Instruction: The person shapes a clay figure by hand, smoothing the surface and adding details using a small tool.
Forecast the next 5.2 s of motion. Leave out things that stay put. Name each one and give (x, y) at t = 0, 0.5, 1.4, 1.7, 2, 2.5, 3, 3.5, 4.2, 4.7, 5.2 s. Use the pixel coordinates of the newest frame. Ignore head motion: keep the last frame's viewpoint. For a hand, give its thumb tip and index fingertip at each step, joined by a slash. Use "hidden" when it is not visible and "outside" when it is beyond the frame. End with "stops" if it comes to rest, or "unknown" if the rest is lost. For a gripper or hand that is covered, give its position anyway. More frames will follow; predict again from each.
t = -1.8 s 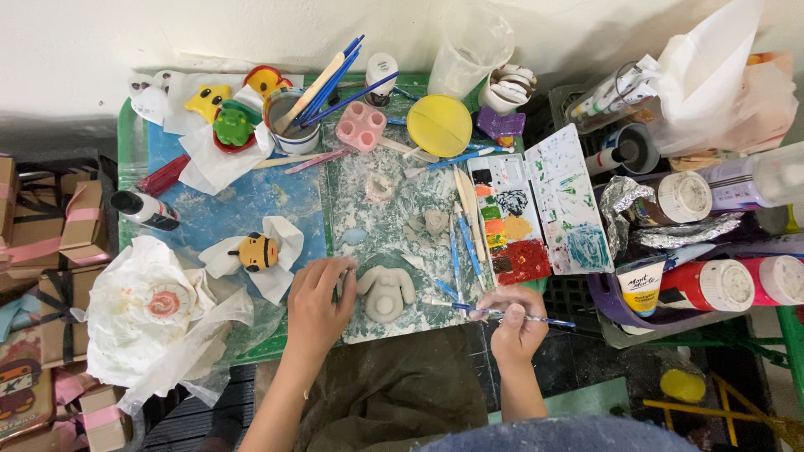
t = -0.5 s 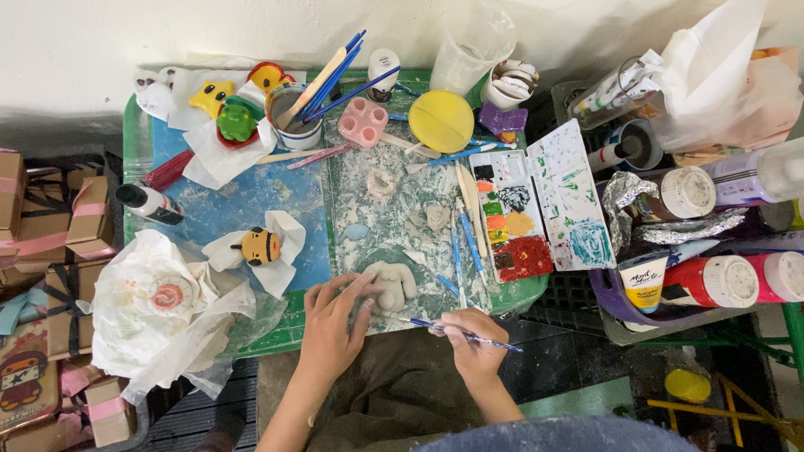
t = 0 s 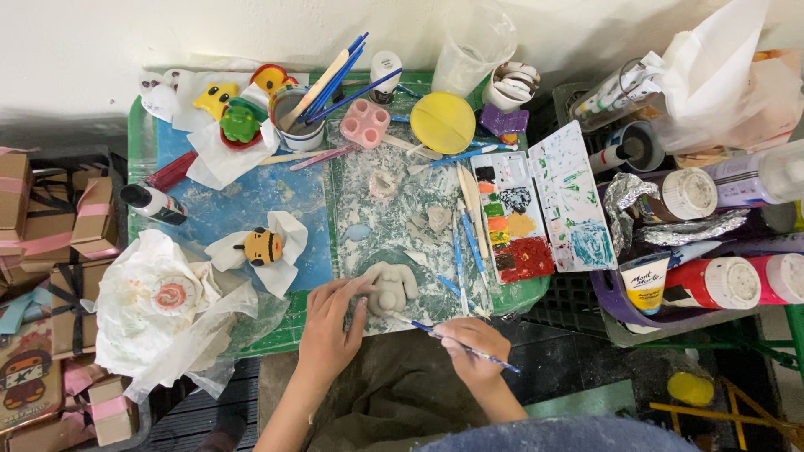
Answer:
blue paintbrush: (462, 345) (487, 328) (490, 298) (506, 289) (585, 132) (503, 53) stops
gray clay figure: (391, 288) (387, 286) (387, 286) (387, 286) (387, 286) (387, 286) (387, 286) (385, 287) (385, 293) (392, 290) (401, 273)
left hand: (362, 303)/(363, 277) (349, 294)/(340, 273) (336, 289)/(339, 283) (330, 289)/(335, 286) (329, 286)/(337, 278) (353, 290)/(349, 278) (368, 312)/(368, 289) (387, 329)/(370, 250) (387, 325)/(374, 266) (393, 327)/(378, 264) (394, 313)/(351, 259)
right hand: (441, 336)/(445, 328) (477, 319)/(468, 311) (477, 296)/(488, 288) (496, 280)/(498, 270) (592, 122)/(595, 116) (497, 194)/(533, 165) (456, 287)/(454, 279) (415, 299)/(418, 271) (414, 276)/(412, 251) (421, 270)/(400, 266) (436, 264)/(414, 255)

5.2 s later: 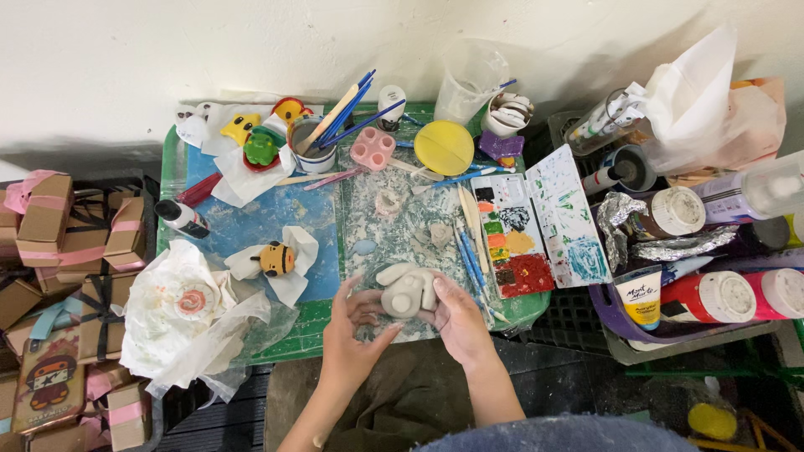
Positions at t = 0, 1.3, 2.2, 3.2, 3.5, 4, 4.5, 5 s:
left hand: (399, 326)/(359, 273) (396, 334)/(357, 274) (398, 338)/(358, 271) (403, 347)/(385, 305) (391, 332)/(372, 293) (405, 320)/(367, 265) (389, 317)/(370, 267) (393, 322)/(370, 271)

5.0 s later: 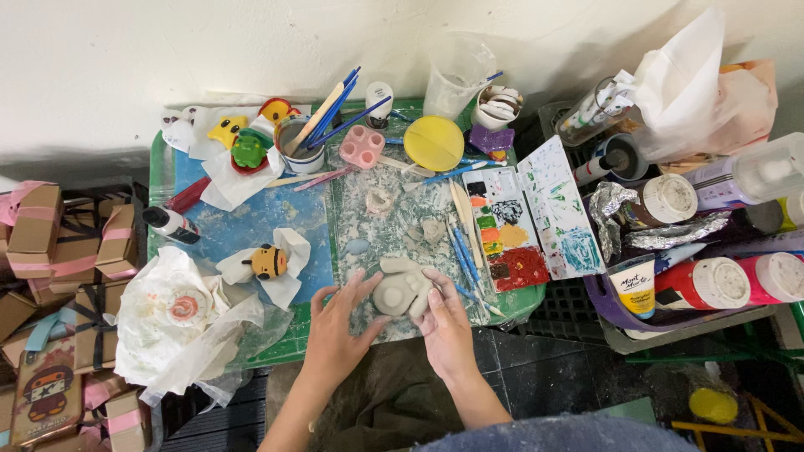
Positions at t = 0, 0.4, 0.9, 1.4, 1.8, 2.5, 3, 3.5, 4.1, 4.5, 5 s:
left hand: (387, 320)/(360, 270) (387, 323)/(349, 268) (395, 317)/(354, 268) (384, 319)/(359, 275) (389, 315)/(376, 278) (399, 318)/(380, 307) (390, 332)/(363, 309) (396, 320)/(369, 286) (402, 321)/(374, 282) (398, 324)/(375, 282) (406, 329)/(369, 254)

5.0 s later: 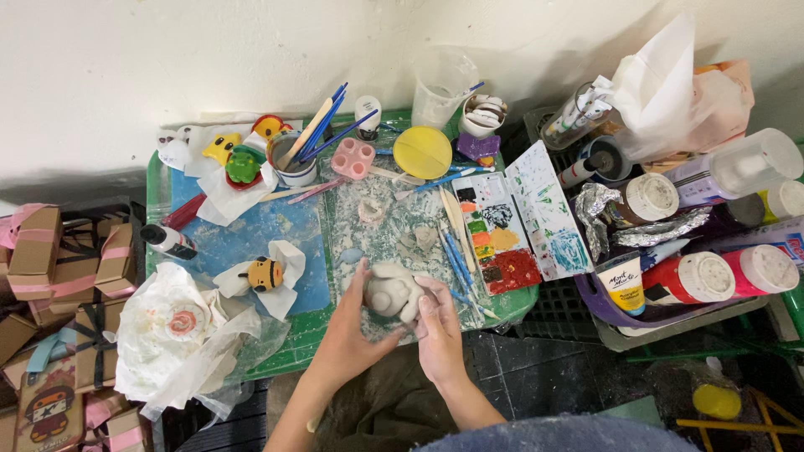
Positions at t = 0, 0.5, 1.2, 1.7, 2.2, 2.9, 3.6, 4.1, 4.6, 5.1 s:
gray clay figure: (391, 291) (391, 297) (365, 296) (362, 290) (372, 293) (367, 296) (396, 307) (442, 298) (399, 297) (404, 296)
left hand: (399, 334)/(359, 261) (397, 323)/(363, 256) (319, 280)/(383, 269) (333, 268)/(382, 257) (347, 276)/(384, 258) (338, 274)/(379, 263) (382, 298)/(403, 272) (394, 311)/(405, 284) (378, 314)/(368, 295) (389, 318)/(384, 300)
right hand: (425, 301)/(419, 284) (421, 311)/(416, 283) (409, 317)/(402, 293) (414, 311)/(412, 293) (377, 323)/(394, 294) (387, 325)/(394, 272) (389, 332)/(406, 294) (450, 333)/(444, 271) (404, 325)/(393, 268) (412, 332)/(410, 306)

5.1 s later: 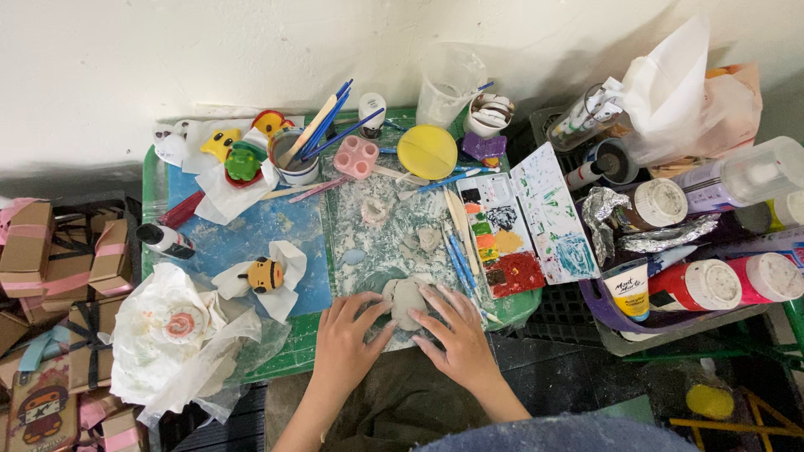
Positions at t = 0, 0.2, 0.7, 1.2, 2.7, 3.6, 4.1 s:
left hand: (391, 325)/(385, 307) (389, 328)/(384, 304) (388, 326)/(375, 285) (407, 338)/(381, 282) (392, 291)/(385, 264) (420, 243)/(425, 235) (386, 282)/(387, 258)
right hand: (413, 339)/(411, 312) (416, 340)/(418, 304) (438, 312)/(436, 288) (436, 314)/(441, 283) (437, 249)/(434, 229) (443, 247)/(443, 238) (438, 260)/(442, 251)

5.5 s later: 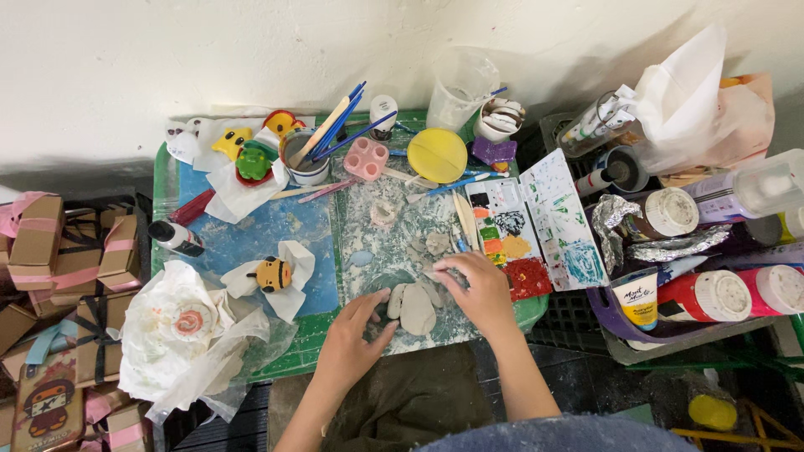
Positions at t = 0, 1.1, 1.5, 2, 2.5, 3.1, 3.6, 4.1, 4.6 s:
small pinch of gray clay: (431, 272) (405, 294) (407, 283) (400, 287) hidden hidden hidden hidden hidden
left hand: (393, 326)/(386, 288) (399, 316)/(396, 303) (393, 328)/(384, 285) (393, 325)/(382, 286) (392, 327)/(382, 286) (392, 329)/(380, 287) (393, 330)/(384, 291) (393, 329)/(383, 291) (400, 348)/(383, 291)
right hand: (433, 277)/(437, 268) (409, 309)/(413, 291) (413, 287)/(410, 281) (411, 298)/(400, 286) (414, 293)/(407, 279) (427, 310)/(409, 301) (429, 320)/(410, 305) stops

